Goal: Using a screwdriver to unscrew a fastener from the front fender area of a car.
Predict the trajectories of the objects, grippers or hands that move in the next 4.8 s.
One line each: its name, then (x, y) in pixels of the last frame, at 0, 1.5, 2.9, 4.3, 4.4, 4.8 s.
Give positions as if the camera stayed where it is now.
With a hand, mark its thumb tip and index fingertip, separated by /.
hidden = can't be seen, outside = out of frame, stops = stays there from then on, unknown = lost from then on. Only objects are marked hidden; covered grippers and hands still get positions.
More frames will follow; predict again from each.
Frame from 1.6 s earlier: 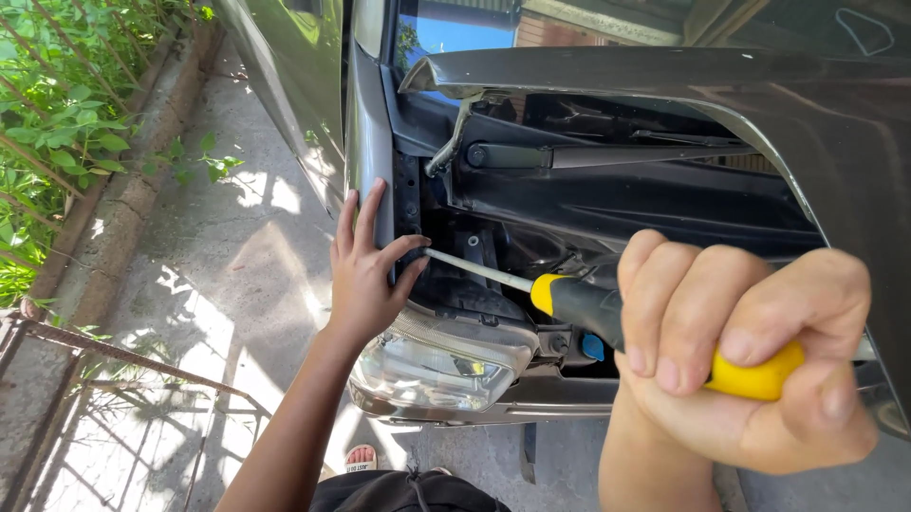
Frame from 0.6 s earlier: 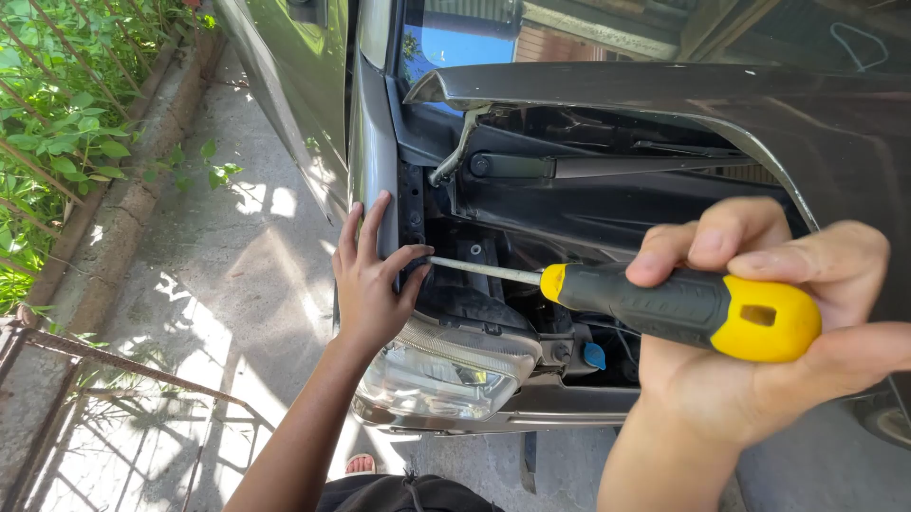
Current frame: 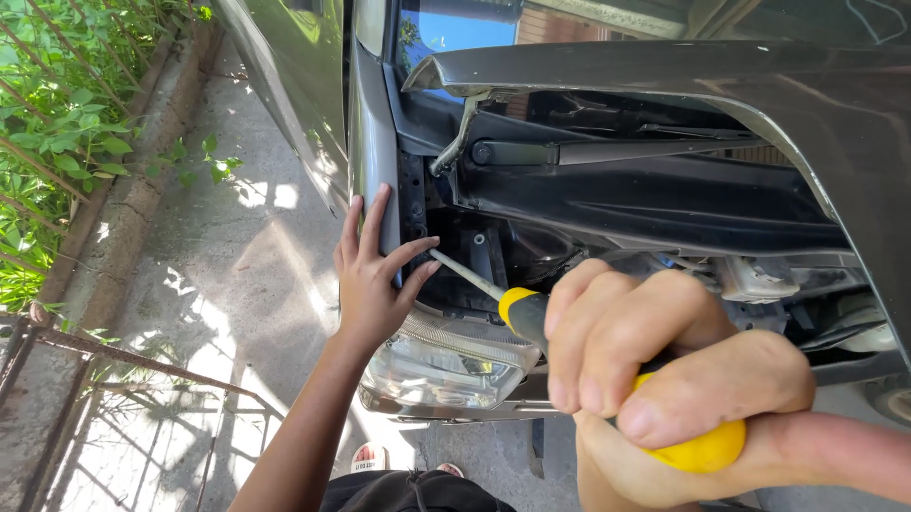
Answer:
yellow and black screwdriver: (530, 316) (569, 252) (591, 282) (592, 328) (585, 324) (572, 336)
right hand: (900, 454)/(645, 423) (735, 353)/(745, 245) (862, 358)/(773, 320) (818, 422)/(769, 418) (805, 427)/(762, 413) (759, 442)/(740, 441)

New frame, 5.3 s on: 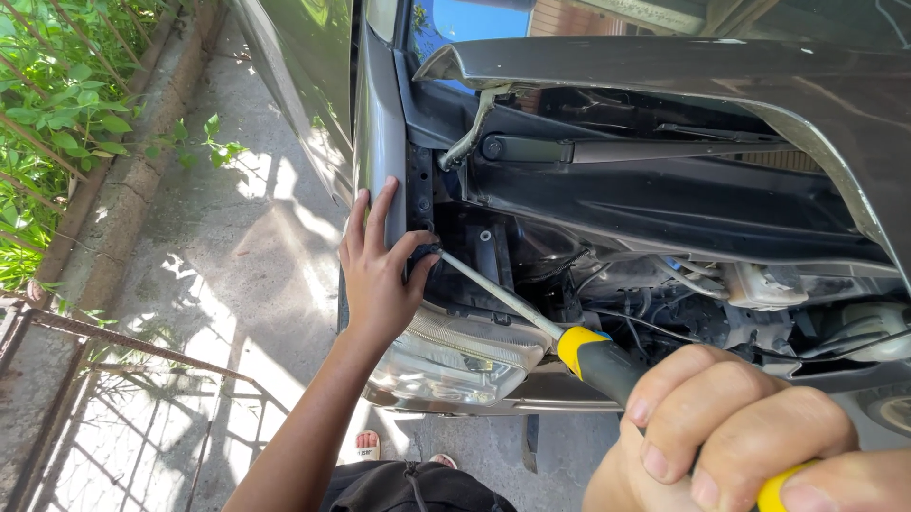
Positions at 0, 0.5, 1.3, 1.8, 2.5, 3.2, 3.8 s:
yellow and black screwdriver: (598, 363) (652, 392) (674, 441) (674, 449) (543, 300) (542, 264) (525, 256)
small dark fastener: (433, 250) (425, 247) (437, 309) (435, 329) (431, 279) (440, 277) (442, 270)
left hand: (436, 250)/(432, 242) (426, 254)/(422, 242) (433, 315)/(447, 320) (436, 312)/(454, 318) (447, 274)/(448, 273) (458, 275)/(461, 271) (461, 269)/(468, 267)
right hand: outside/(785, 501) outside outside outside (772, 419)/(720, 376) (774, 376)/(718, 336) (730, 337)/(697, 333)

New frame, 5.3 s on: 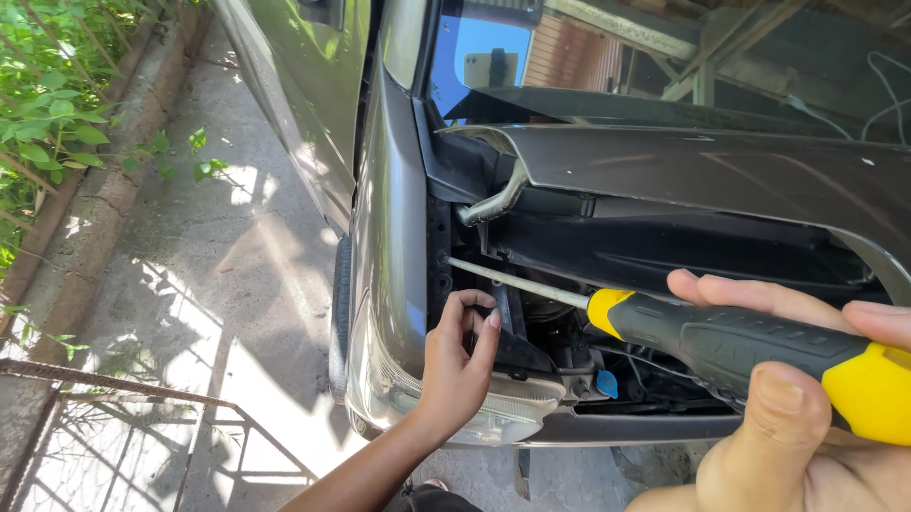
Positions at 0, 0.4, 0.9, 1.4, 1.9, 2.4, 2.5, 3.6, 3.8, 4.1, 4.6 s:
yellow and black screwdriver: (643, 320) (643, 266) (661, 285) (640, 286) (637, 277) (655, 301) (648, 301) (603, 343) (617, 331) (613, 304) (656, 294)
left hand: (494, 316)/(493, 309) (492, 309)/(489, 299) (507, 283)/(512, 254) (437, 260)/(469, 249) (442, 253)/(449, 245) (433, 238)/(443, 231) (432, 237)/(442, 231) (426, 233)/(433, 231) (426, 232)/(435, 230) (474, 269)/(491, 254) (474, 259)/(478, 257)
right hand: (794, 345)/(845, 310) (735, 258)/(818, 227) (771, 313)/(857, 272) (748, 316)/(862, 255) (748, 308)/(872, 257) (882, 353)/(877, 315) outside/(884, 313) (793, 424)/(714, 398) (810, 395)/(747, 383) (795, 311)/(724, 326) (774, 225)/(812, 204)

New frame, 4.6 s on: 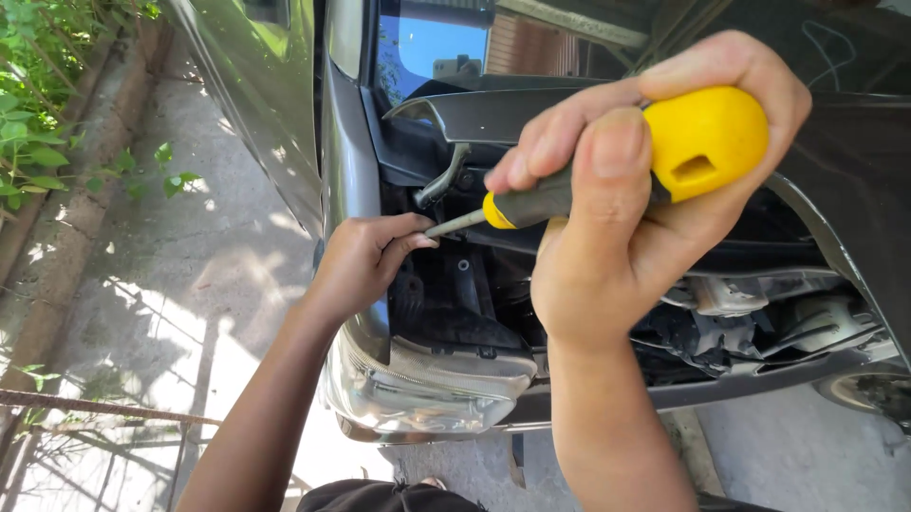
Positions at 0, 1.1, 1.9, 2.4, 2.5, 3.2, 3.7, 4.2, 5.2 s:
yellow and black screwdriver: (530, 202) (528, 214) (493, 259) (539, 240) (547, 229) (559, 244) (544, 204) (549, 259) (514, 239)
left hand: (429, 234)/(434, 232) (406, 222)/(417, 214) (370, 240)/(382, 230) (378, 216)/(391, 217) (376, 210)/(391, 209) (373, 219)/(387, 213) (367, 219)/(384, 214) (355, 222)/(371, 211) (405, 252)/(432, 230)
right hand: (615, 109)/(660, 91) (725, 177)/(698, 177) (699, 227)/(631, 257) (767, 235)/(723, 213) (773, 233)/(730, 216) (769, 241)/(717, 239) (758, 228)/(704, 221) (756, 296)/(717, 280) (725, 295)/(672, 269)

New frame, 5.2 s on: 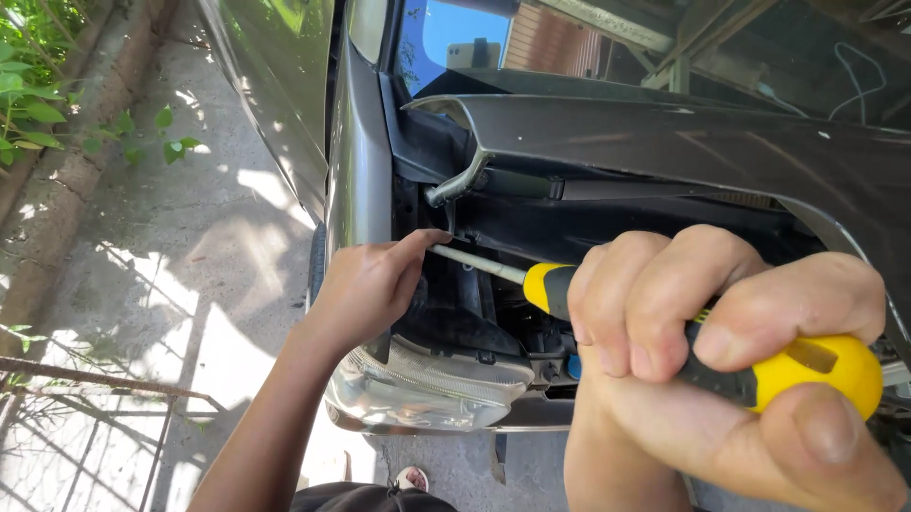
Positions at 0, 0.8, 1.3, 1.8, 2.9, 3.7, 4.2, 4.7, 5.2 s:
yellow and black screwdriver: (559, 292) (574, 284) (570, 298) (699, 491) outside outside outside outside outside
small dark fastener: hidden hidden hidden hidden (434, 359) (427, 289) (427, 291) (430, 292) (423, 288)
left hand: (414, 258)/(443, 238) (384, 229)/(408, 220) (377, 238)/(389, 217) (426, 353)/(441, 350) (427, 356)/(450, 343) (434, 289)/(426, 280) (432, 290)/(430, 283) (437, 291)/(434, 287) (433, 285)/(424, 281)
right hand: (820, 404)/(733, 342) (801, 401)/(752, 343) (820, 459)/(739, 351) outside outside outside outside outside outside

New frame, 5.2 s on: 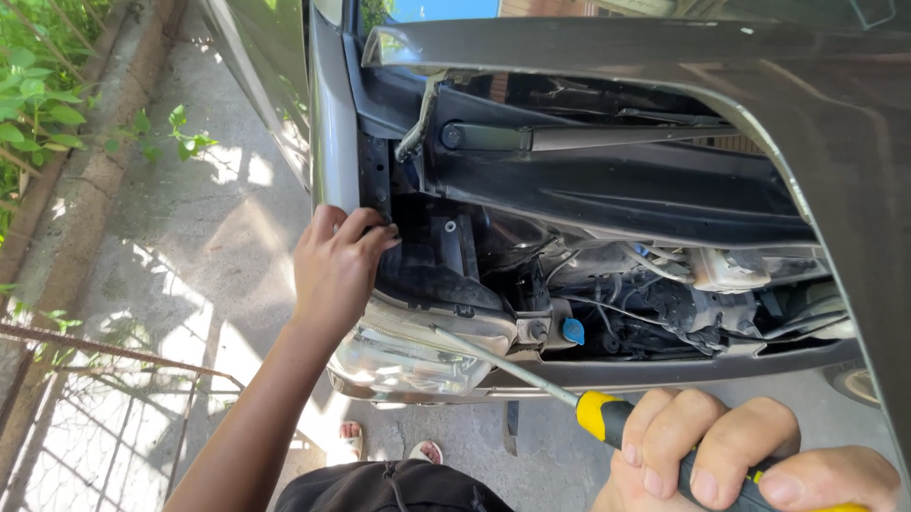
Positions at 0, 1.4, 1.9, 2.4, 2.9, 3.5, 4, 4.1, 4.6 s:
yellow and black screwdriver: (612, 421) (565, 386) (508, 347) (492, 330) (520, 330) (516, 319) (519, 308) stops
right hand: (837, 507)/(766, 502) (667, 450)/(626, 462) (712, 464)/(642, 455) (659, 444)/(634, 439) (677, 416)/(648, 440) (701, 390)/(657, 402) (721, 394)/(700, 371) (724, 416)/(709, 362) (684, 387)/(709, 353)

